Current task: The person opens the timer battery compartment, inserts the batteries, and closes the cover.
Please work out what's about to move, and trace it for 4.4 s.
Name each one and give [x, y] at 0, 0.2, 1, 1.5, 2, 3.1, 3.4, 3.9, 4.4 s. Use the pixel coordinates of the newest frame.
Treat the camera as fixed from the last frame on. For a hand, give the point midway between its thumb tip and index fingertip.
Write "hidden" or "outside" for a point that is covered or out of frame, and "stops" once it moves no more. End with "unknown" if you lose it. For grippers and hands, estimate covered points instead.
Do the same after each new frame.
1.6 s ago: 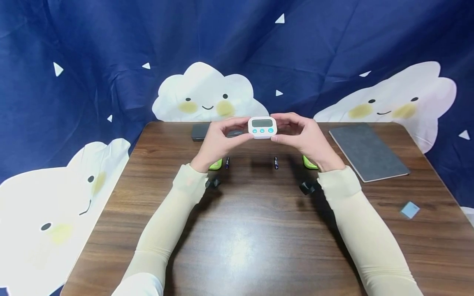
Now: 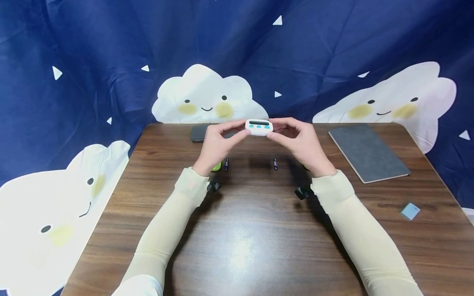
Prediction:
left hand: [254, 127] [253, 126] [255, 125] [257, 127] [260, 132] [258, 131] [258, 132] [260, 137] [254, 128]

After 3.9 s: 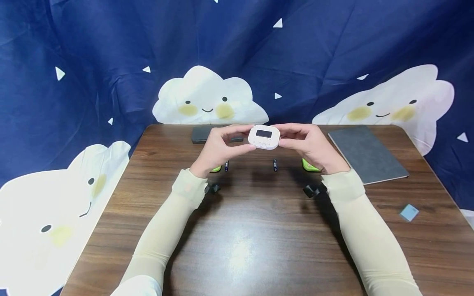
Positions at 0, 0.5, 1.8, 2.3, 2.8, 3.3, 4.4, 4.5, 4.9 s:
white digital timer: [264, 136] [261, 127] [254, 134] [257, 136] [255, 135] stops
white battery cover: hidden hidden hidden hidden hidden [266, 133] [277, 190] stops
left hand: [260, 138] [254, 129] [257, 136] [258, 138] [257, 137] [257, 136] stops
right hand: [280, 137] [277, 131] [273, 134] [270, 131] [270, 130] [271, 130] [283, 186] stops

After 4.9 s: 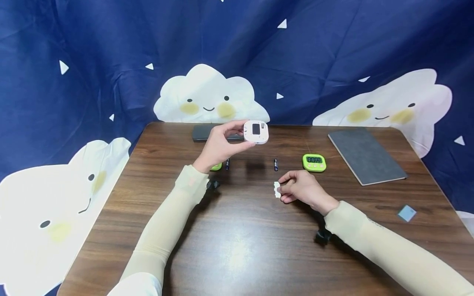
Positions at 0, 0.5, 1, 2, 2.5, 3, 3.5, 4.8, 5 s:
white digital timer: [256, 132] [249, 126] [244, 124] [247, 127] [247, 128] [247, 127] [249, 127] [248, 127] [243, 123]
small black battery: [276, 164] [276, 164] [275, 164] [264, 120] [257, 127] [255, 126] [257, 125] [255, 125] [250, 121]
left hand: [256, 134] [250, 129] [245, 125] [248, 128] [250, 129] [249, 128] [251, 129] [249, 129] [245, 126]
right hand: [283, 186] [283, 164] [279, 164] [270, 122] [263, 129] [264, 125] [263, 127] [265, 127] [274, 143]

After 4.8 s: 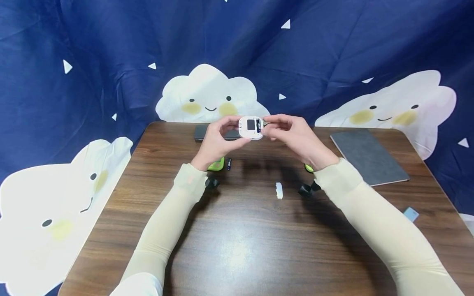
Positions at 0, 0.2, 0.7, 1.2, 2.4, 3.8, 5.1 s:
white digital timer: [250, 127] [246, 123] [245, 123] [245, 123] [243, 122] [241, 120] [245, 124]
white battery cover: [279, 191] [279, 191] [279, 191] [279, 190] [257, 182] [260, 182] [254, 122]
small black battery: [258, 126] [253, 121] [253, 120] [253, 120] [250, 120] [248, 119] [251, 122]
left hand: [252, 129] [248, 126] [247, 125] [246, 125] [244, 124] [241, 123] [246, 127]
right hand: [268, 127] [277, 143] [286, 188] [284, 191] [267, 181] [266, 184] [261, 121]

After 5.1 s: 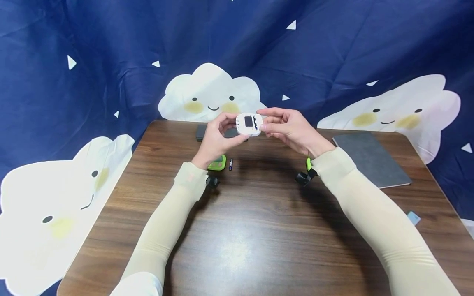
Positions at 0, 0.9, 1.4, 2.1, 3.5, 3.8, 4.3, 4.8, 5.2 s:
white digital timer: [249, 124] [249, 124] [251, 125] [252, 125] [258, 125] [260, 125] [263, 127] [264, 130] [265, 133]
left hand: [250, 127] [249, 126] [251, 128] [253, 128] [255, 129] [256, 129] [259, 129] [261, 132] [262, 134]
right hand: [264, 121] [266, 118] [268, 121] [269, 120] [273, 130] [277, 128] [279, 124] [280, 128] [280, 135]

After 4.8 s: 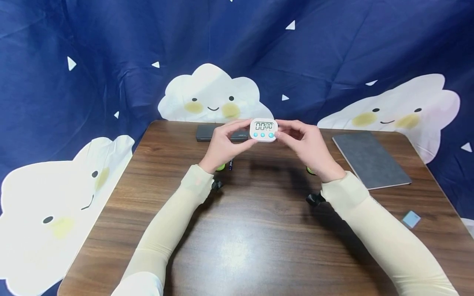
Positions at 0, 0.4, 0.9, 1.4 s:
white digital timer: [264, 130] [264, 132] [269, 146] [270, 162]
left hand: [261, 132] [262, 134] [268, 149] [268, 164]
right hand: [280, 128] [279, 135] [281, 148] [281, 163]

